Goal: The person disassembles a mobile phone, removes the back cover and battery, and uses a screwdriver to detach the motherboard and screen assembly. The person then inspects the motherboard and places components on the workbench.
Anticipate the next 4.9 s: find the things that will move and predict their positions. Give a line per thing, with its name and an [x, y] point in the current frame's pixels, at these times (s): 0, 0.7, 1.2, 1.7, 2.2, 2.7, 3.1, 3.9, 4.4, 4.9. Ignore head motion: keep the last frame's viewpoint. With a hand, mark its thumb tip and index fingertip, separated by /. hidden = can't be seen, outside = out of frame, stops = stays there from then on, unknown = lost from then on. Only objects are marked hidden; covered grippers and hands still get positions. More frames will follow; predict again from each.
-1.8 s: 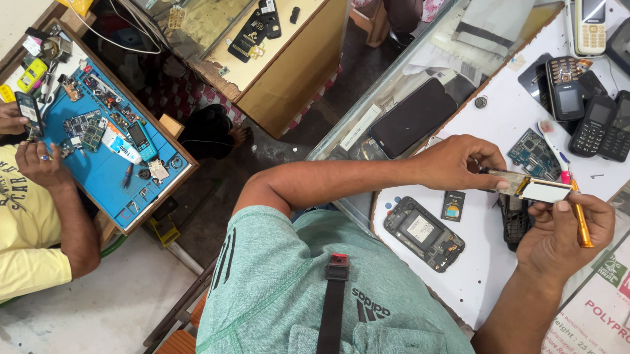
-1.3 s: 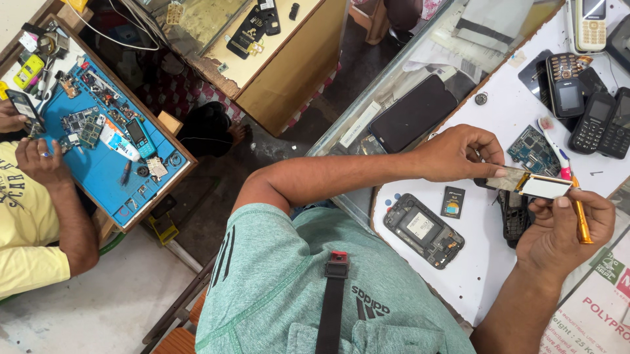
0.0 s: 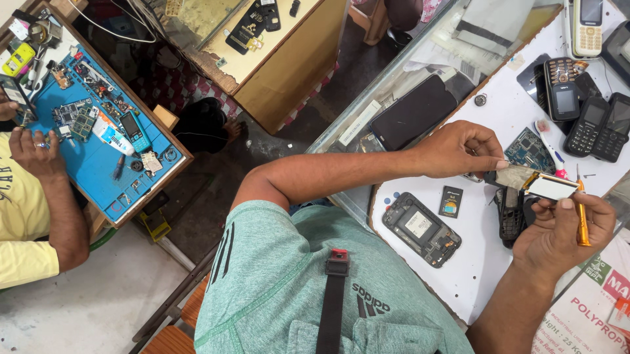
phone board with white-backed screen: [533, 182] [534, 189] [518, 186] [514, 188] [496, 191] [484, 187] [484, 188] [499, 207] [499, 206] [502, 198]
gold screwdriver: [582, 216] [578, 225] [563, 222] [556, 223] [519, 217] [501, 213] [504, 215] [532, 226] [530, 224] [523, 215]
left hand: [503, 166]/[498, 164] [506, 166]/[502, 166] [483, 177]/[494, 162] [486, 178]/[495, 167] [488, 176]/[492, 166] [486, 173]/[493, 154] [482, 171]/[494, 157] [466, 205]/[460, 200] [468, 200]/[465, 197] [480, 190]/[501, 186]
right hand: [566, 200]/[578, 199] [562, 207]/[573, 211] [550, 206]/[557, 210] [540, 207]/[549, 208] [496, 205]/[509, 199] [476, 208]/[490, 199] [478, 210]/[488, 200] [521, 219]/[531, 211] [519, 211]/[525, 209] [506, 205]/[518, 201]

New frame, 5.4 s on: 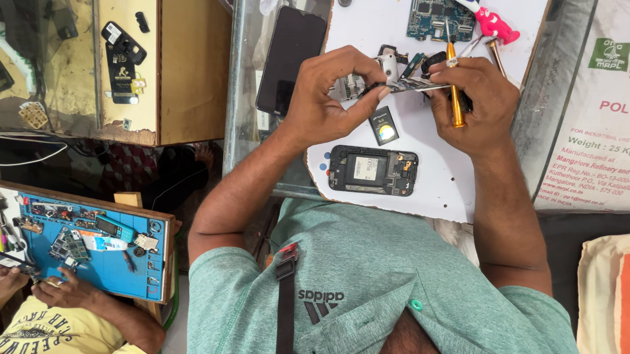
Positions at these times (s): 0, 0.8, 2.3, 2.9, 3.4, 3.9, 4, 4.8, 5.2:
phone board with white-backed screen: [411, 87] [424, 87] [419, 105] [418, 93] [422, 94] [421, 81] [420, 81] [417, 87] [409, 89]
gold screwdriver: [454, 85] [464, 92] [467, 87] [471, 81] [467, 81] [469, 78] [469, 80] [462, 89] [457, 91]
left hand: [383, 92]/[382, 80] [392, 94]/[396, 79] [385, 116]/[395, 111] [383, 89]/[402, 93] [387, 114]/[399, 94] [378, 96]/[385, 74] [377, 87]/[383, 63] [374, 91]/[379, 83] [377, 103]/[378, 77]
right hand: [433, 84]/[440, 73] [443, 81]/[451, 77] [442, 95]/[451, 87] [445, 91]/[457, 81] [442, 88]/[453, 76] [441, 81]/[452, 72] [441, 82]/[452, 73] [437, 88]/[446, 79] [434, 90]/[443, 81]

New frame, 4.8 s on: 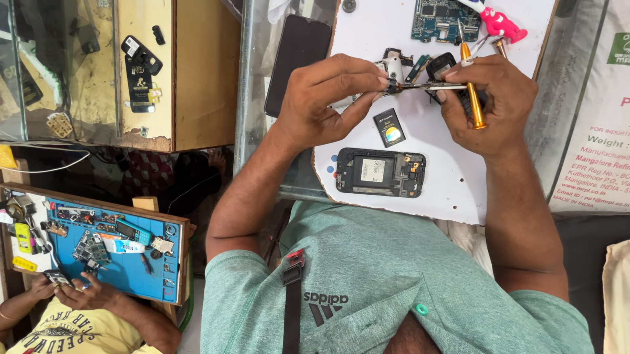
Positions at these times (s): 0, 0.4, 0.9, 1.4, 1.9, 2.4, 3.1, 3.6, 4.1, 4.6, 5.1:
phone board with white-backed screen: [423, 87] [415, 89] [414, 89] [412, 88] [416, 90] [422, 82] [497, 25] [542, 23] [531, 21] [520, 20] [509, 19]
gold screwdriver: [471, 87] [466, 89] [466, 89] [464, 85] [472, 95] [482, 79] [537, 49] [584, 41] [608, 54] [581, 46] [552, 37]
white phone inner housing: [384, 69] [384, 69] [384, 69] [384, 69] [384, 69] [384, 69] [384, 69] [369, 71] [363, 61] [364, 66] [359, 77]
left hand: [378, 93]/[383, 86] [382, 104]/[382, 80] [383, 101]/[382, 82] [382, 99]/[382, 83] [383, 100]/[387, 77] [388, 98]/[389, 78] [370, 75]/[367, 30] [365, 98]/[373, 50] [358, 90]/[364, 43] [357, 95]/[367, 47] [356, 101]/[364, 52]
right hand: [444, 86]/[453, 77] [442, 89]/[450, 79] [441, 89]/[449, 79] [442, 87]/[448, 77] [446, 89]/[453, 77] [456, 85]/[468, 78] [505, 36]/[525, 24] [555, 22]/[572, 11] [576, 21]/[590, 17] unknown

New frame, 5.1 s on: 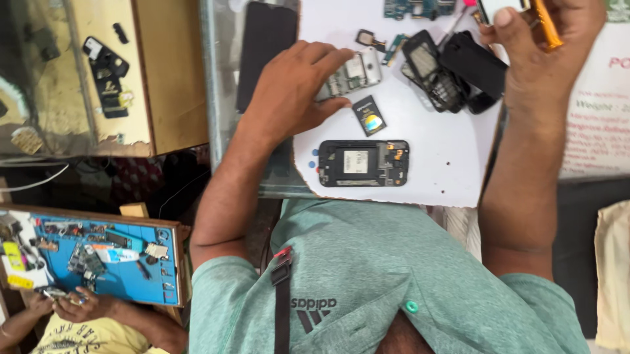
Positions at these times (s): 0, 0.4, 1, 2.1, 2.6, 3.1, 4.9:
phone board with white-backed screen: [500, 6] [500, 0] [402, 86] [504, 25] [457, 30] [412, 35] [391, 103]
gold screwdriver: [546, 24] [549, 27] [463, 85] [555, 43] [517, 48] [481, 53] [472, 52]
black phone back cover: [474, 63] [474, 63] [474, 63] [474, 63] [474, 63] hidden [445, 46]
left hand: [344, 102]/[348, 50] [287, 55]/[263, 3] [302, 61]/[283, 4] [291, 60]/outside [289, 56]/outside [319, 55]/outside [391, 83]/[408, 37]
right hand: [504, 10]/outside [508, 30]/[530, 9] [435, 94]/[446, 80] [525, 42]/[530, 34] unknown

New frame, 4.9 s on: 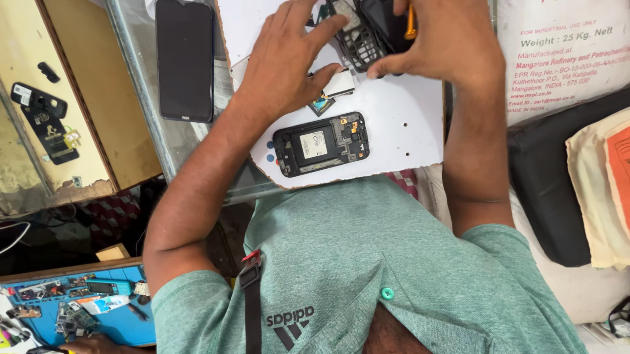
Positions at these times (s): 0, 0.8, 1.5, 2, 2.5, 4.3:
gold screwdriver: [411, 22] [400, 31] outside outside outside [438, 5]
black phone back cover: [384, 22] [370, 29] [407, 40] [383, 31] [345, 2] hidden
black keypad phone front housing: [356, 37] [365, 57] [393, 65] [389, 54] [384, 40] [352, 64]
left hand: [339, 68]/[343, 20] [338, 60]/[335, 37] [361, 72]/[387, 32] [341, 74]/[350, 28] [319, 44]/[326, 1] outside
right hand: [376, 72]/[409, 15] [376, 75]/[396, 22] [409, 6]/[432, 1] [421, 6]/outside [412, 18]/[433, 0] [414, 20]/[431, 8]

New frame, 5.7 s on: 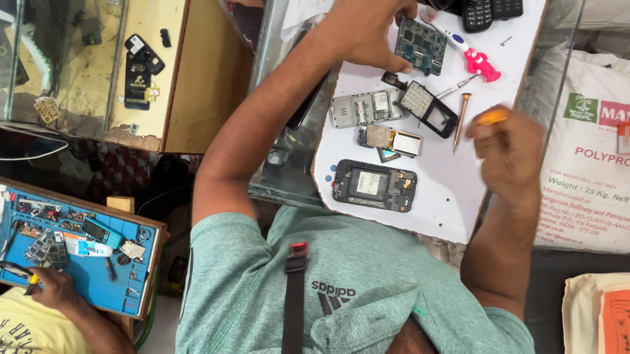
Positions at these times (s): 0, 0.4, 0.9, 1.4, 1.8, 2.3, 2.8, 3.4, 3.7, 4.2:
phone board with white-backed screen: [390, 140] [390, 140] [417, 94] [431, 69] [434, 71] hidden hidden hidden hidden hidden
gold screwdriver: [489, 118] [381, 163] [413, 120] [432, 97] [541, 120] [454, 165] [432, 189] [424, 175] stops
blue motherboard: [420, 45] [356, 50] [327, 59] [335, 68] [370, 123] [396, 141] [403, 134] [395, 134] [397, 133] [402, 131]
black smartphone frame with white label: [374, 186] [370, 186] [390, 128] [406, 99] [408, 91] stops
white phone inner housing: [368, 108] [368, 108] [363, 81] [372, 50] [360, 61] [360, 61] [360, 61] hidden hidden hidden
black keypad phone front housing: [428, 108] [428, 108] [440, 70] [460, 51] [464, 61] hidden hidden hidden hidden hidden
left hand: [400, 69]/[402, 19] [336, 81]/[326, 28] [316, 91]/[298, 52] [325, 98]/[308, 58] [352, 153]/[349, 104] [358, 156]/[385, 116] [367, 164]/[390, 126] [370, 164]/[390, 129] stops
right hand: [469, 132]/[467, 130] [378, 208]/[375, 161] [398, 151]/[404, 115] [410, 121]/[425, 88] [512, 122]/[488, 119] [448, 168]/[435, 160] [410, 179]/[414, 169] [405, 168]/[409, 160] stops

